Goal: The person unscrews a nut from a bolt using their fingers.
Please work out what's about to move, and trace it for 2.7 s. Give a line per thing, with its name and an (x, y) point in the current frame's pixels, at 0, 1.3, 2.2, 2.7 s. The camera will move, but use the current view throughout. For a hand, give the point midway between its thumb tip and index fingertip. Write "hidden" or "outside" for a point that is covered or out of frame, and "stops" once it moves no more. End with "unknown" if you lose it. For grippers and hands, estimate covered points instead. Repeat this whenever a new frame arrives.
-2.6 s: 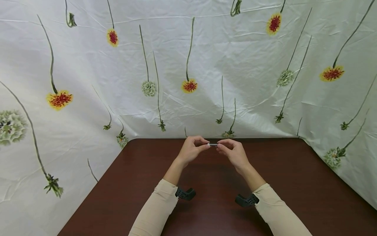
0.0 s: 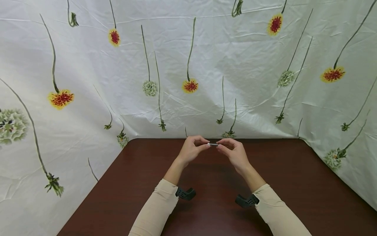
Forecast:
metal bolt: (213, 145) (209, 153) (206, 166) (205, 166)
small metal nut: (220, 145) (226, 154) (230, 165) (230, 167)
left hand: (203, 144) (198, 153) (196, 165) (195, 166)
right hand: (210, 144) (218, 151) (222, 162) (221, 164)

